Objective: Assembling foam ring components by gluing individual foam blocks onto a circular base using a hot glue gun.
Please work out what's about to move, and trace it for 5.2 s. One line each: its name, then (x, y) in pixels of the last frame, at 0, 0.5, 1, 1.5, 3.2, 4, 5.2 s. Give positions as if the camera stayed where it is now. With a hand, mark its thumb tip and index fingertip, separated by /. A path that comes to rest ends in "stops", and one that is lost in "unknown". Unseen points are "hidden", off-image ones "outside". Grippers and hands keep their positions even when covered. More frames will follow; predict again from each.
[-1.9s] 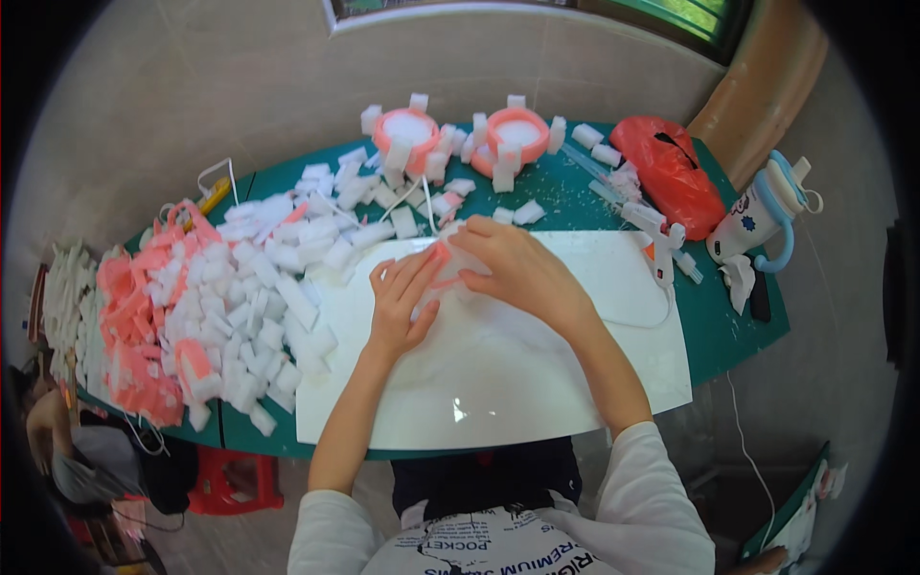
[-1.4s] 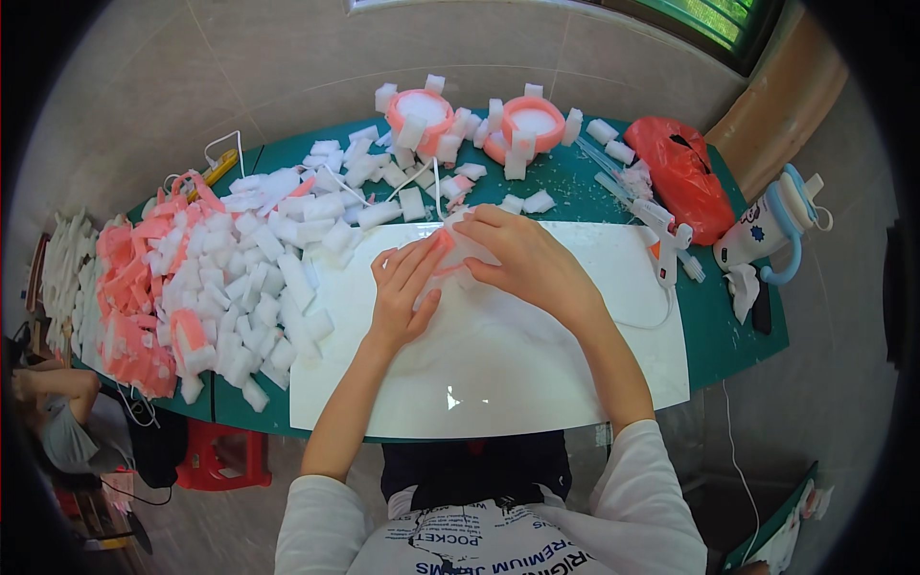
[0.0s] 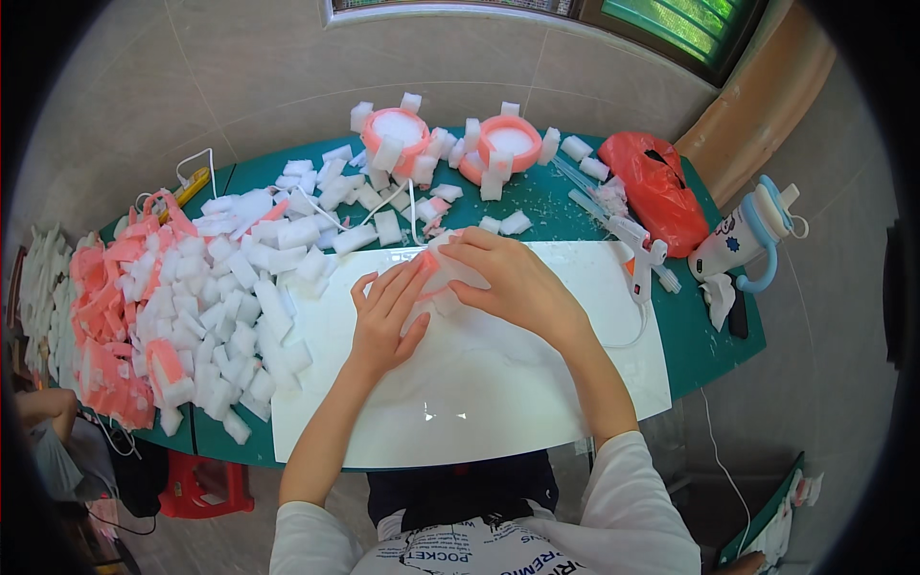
white hot glue gun: (640, 249) (640, 249) (640, 249) (640, 249) (628, 234) stops
right hand: (457, 289)/(447, 251) (457, 288)/(447, 251) (460, 287)/(449, 252) (648, 286)/(667, 280) (629, 262)/(636, 250) (497, 301)/(491, 261) (459, 281)/(450, 248)

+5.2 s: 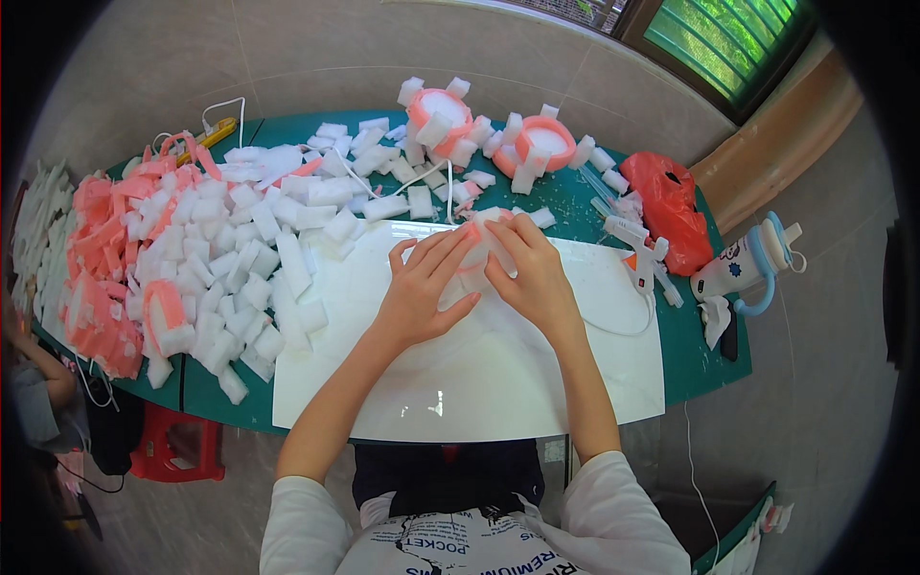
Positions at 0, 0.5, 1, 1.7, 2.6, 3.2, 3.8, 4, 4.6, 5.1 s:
pink foam ring with white blocks: (476, 252) (477, 246) (476, 250) (479, 247) (473, 247) (464, 246) (468, 247) (472, 247) (489, 222) (479, 217)
right hand: (496, 261)/(493, 228) (490, 251)/(492, 221) (491, 256)/(491, 220) (493, 263)/(488, 219) (512, 264)/(496, 218) (487, 271)/(474, 226) (503, 265)/(495, 219) (514, 261)/(506, 213) (532, 248)/(540, 206) (524, 238)/(536, 208)

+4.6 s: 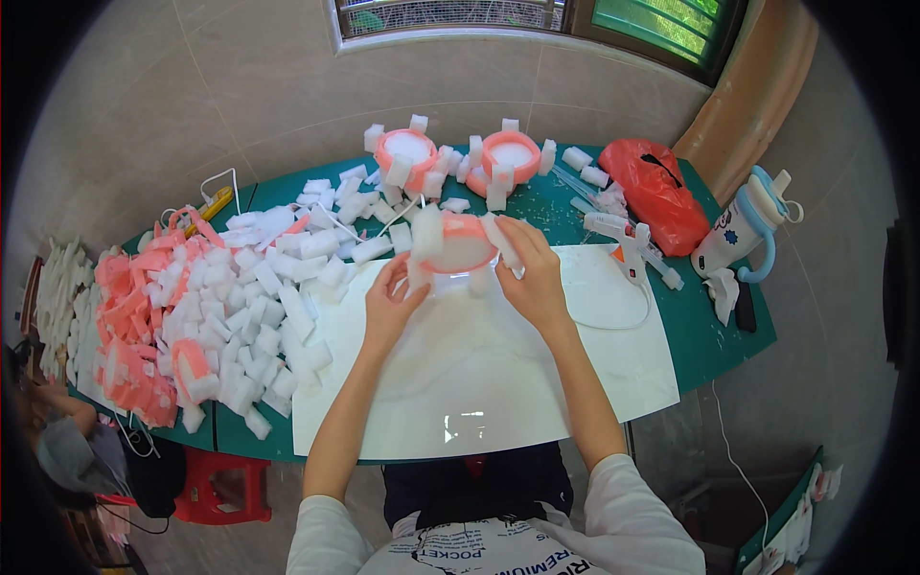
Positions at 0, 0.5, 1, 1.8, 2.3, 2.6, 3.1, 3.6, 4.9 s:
pink foam ring with white blocks: (460, 246) (448, 243) (449, 244) (449, 247) (449, 249) (447, 248) (428, 250) (409, 255) (409, 260)
left hand: (428, 290)/(405, 255) (406, 280)/(386, 250) (415, 292)/(387, 252) (421, 298)/(391, 256) (423, 299)/(395, 258) (416, 292)/(390, 254) (395, 280)/(379, 256) (387, 275)/(373, 255) (396, 278)/(384, 267)
right hand: (502, 262)/(498, 221) (493, 254)/(498, 223) (492, 258)/(500, 224) (491, 260)/(497, 228) (490, 262)/(496, 230) (484, 260)/(495, 227) (447, 287)/(475, 233) (432, 304)/(455, 246) (430, 308)/(450, 252)

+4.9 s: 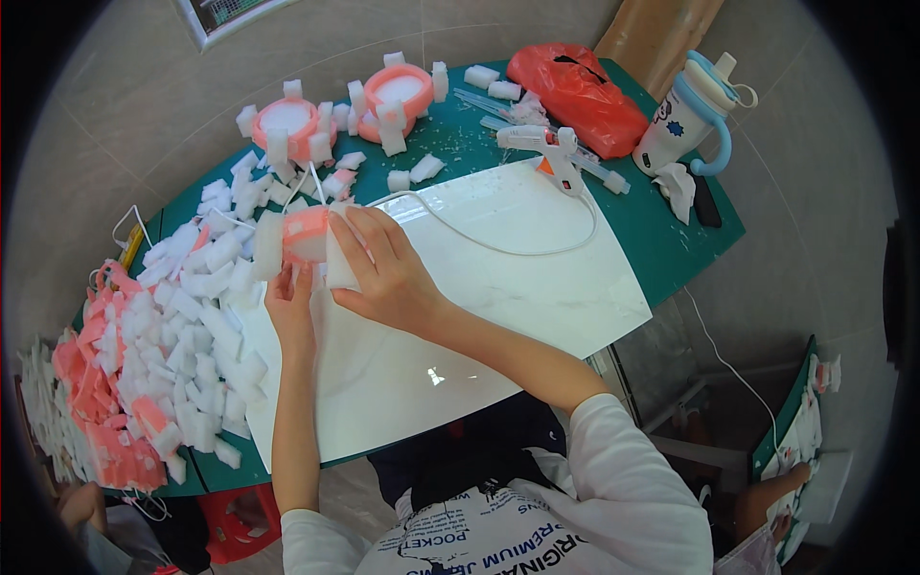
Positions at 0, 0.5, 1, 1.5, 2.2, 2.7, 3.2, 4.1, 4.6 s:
pink foam ring with white blocks: (306, 239) (305, 244) (319, 227) (337, 192) (412, 73) (389, 80) stops
left hand: (302, 261)/(292, 252) (306, 260)/(300, 248) (298, 254)/(294, 242) (267, 259)/(282, 229) (278, 261)/(294, 228) (391, 315)/(376, 282) (611, 408)/(654, 343) (380, 365)/(363, 400) (334, 490)/(330, 487)
right hand: (340, 285)/(335, 219) (343, 295)/(329, 221) (366, 236)/(366, 185) (375, 196)/(380, 175) (419, 74)/(428, 83) (335, 147)/(335, 133) (316, 306)/(317, 295) (438, 468)/(437, 460) (551, 374)/(543, 380)

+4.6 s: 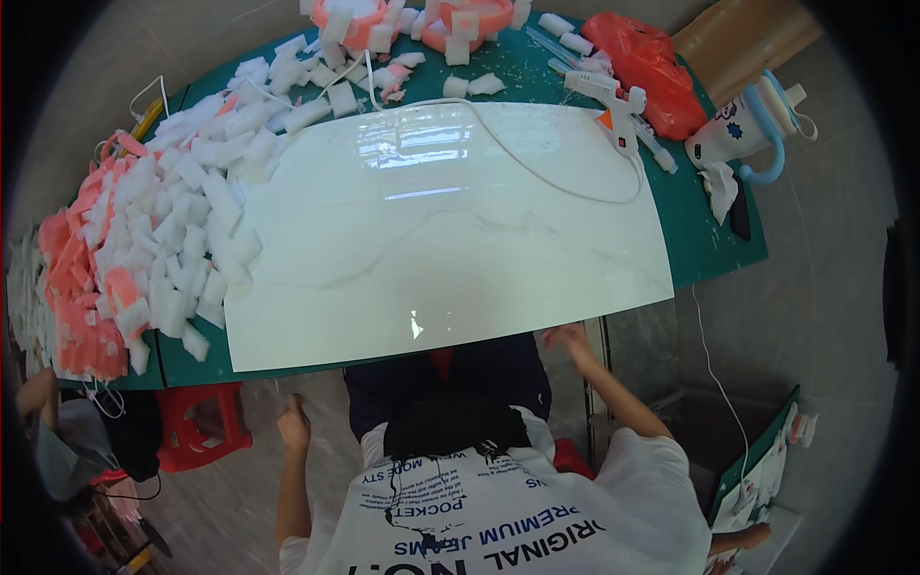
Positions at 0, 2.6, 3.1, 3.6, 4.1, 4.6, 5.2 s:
left hand: (300, 406)/(298, 402) (562, 316)/(549, 313) (585, 369)/(570, 399) (342, 344)/(339, 334) (370, 384)/(358, 369) (573, 421)/(625, 402) (493, 392)/(474, 401)

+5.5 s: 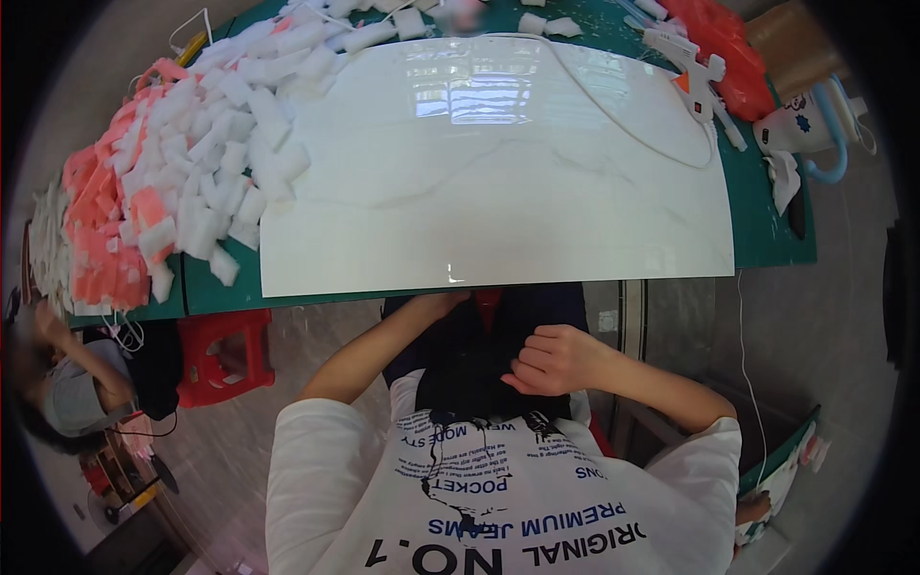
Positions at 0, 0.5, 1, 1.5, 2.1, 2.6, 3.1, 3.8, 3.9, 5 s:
left hand: (474, 267)/(484, 279) (471, 257)/(484, 261) (466, 250)/(485, 245) (326, 337)/(341, 345) (515, 348)/(521, 306) (547, 320)/(560, 295) (353, 290)/(344, 279) (418, 359)/(406, 359) (418, 358)/(407, 357) (380, 334)/(384, 336)
right hand: (522, 381)/(507, 366) (391, 376)/(358, 383) (482, 267)/(475, 244) (613, 314)/(618, 306) (601, 254)/(604, 245) (491, 265)/(480, 258) (578, 281)/(570, 285) (560, 322)/(557, 301) (553, 326)/(548, 305) (606, 372)/(591, 369)

